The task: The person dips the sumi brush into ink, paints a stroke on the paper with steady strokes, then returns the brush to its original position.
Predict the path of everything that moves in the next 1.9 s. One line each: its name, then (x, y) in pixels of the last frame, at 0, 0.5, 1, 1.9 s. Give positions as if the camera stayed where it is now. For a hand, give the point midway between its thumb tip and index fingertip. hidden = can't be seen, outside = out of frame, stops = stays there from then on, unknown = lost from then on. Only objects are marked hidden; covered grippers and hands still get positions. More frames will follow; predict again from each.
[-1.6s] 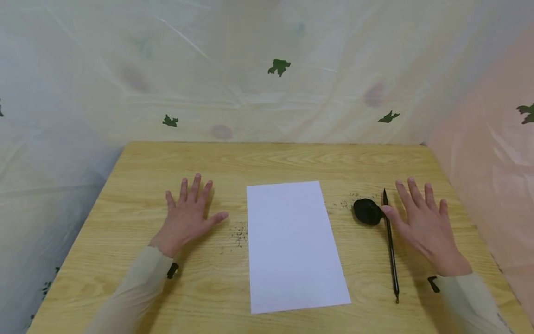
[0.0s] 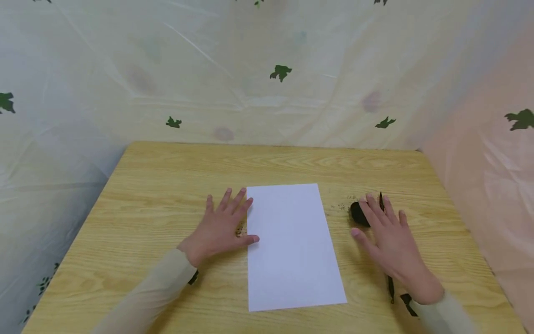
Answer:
right hand: (357, 214) (323, 234) unknown

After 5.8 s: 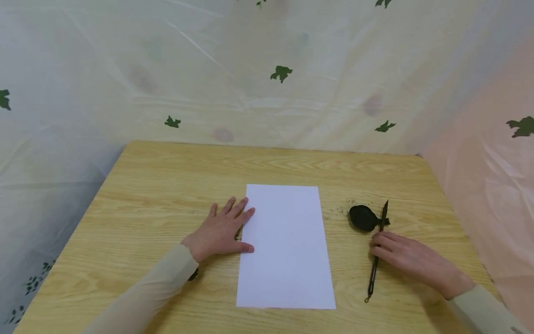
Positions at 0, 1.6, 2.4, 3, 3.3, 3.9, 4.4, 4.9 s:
black sumi brush: (378, 249) (388, 231) (417, 216) (440, 205) (439, 198) (425, 191) (420, 192) (416, 194)
right hand: (379, 252) (390, 233) unknown

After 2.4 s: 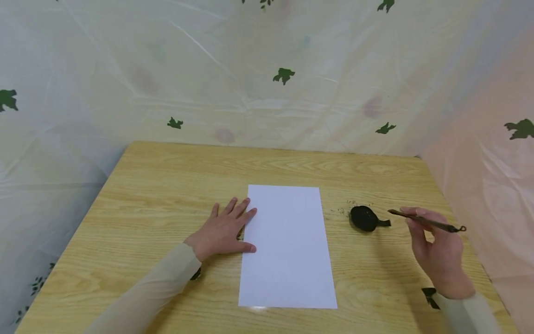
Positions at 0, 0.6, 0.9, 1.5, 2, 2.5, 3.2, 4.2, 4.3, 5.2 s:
black sumi brush: (418, 216) (440, 205) (440, 198) (426, 191) (420, 192) (416, 195) (422, 199) stops

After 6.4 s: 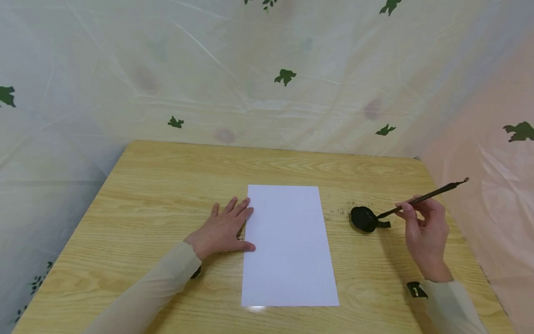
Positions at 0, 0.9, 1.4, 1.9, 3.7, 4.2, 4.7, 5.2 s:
black sumi brush: (421, 199) (428, 202) (438, 202) (433, 204) (430, 200) (414, 197) (392, 198) (372, 198)
right hand: (410, 200) (418, 203) (426, 202) (423, 203) (412, 199) (392, 199) (372, 201) (356, 204)

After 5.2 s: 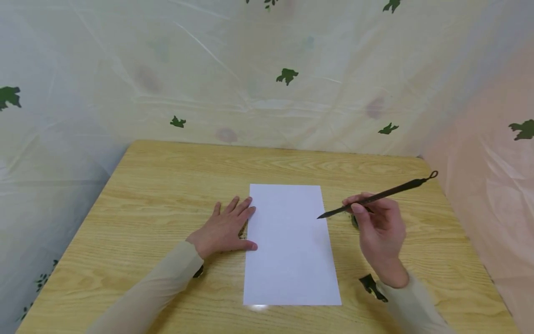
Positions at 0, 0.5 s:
black sumi brush: (375, 198) (354, 197)
right hand: (359, 204) (339, 205)

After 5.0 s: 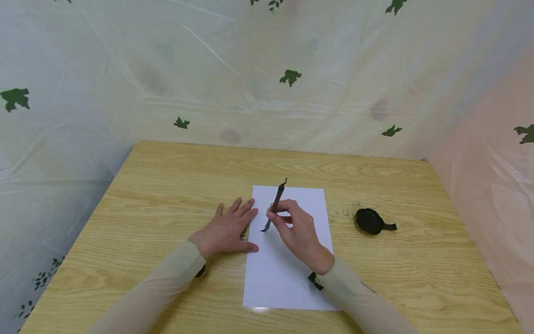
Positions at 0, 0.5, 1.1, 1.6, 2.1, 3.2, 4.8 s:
black sumi brush: (275, 204) (276, 205) (279, 205) (281, 205) (284, 205) (288, 205) (294, 206)
right hand: (271, 212) (273, 212) (276, 212) (278, 213) (279, 213) (283, 212) (289, 213)

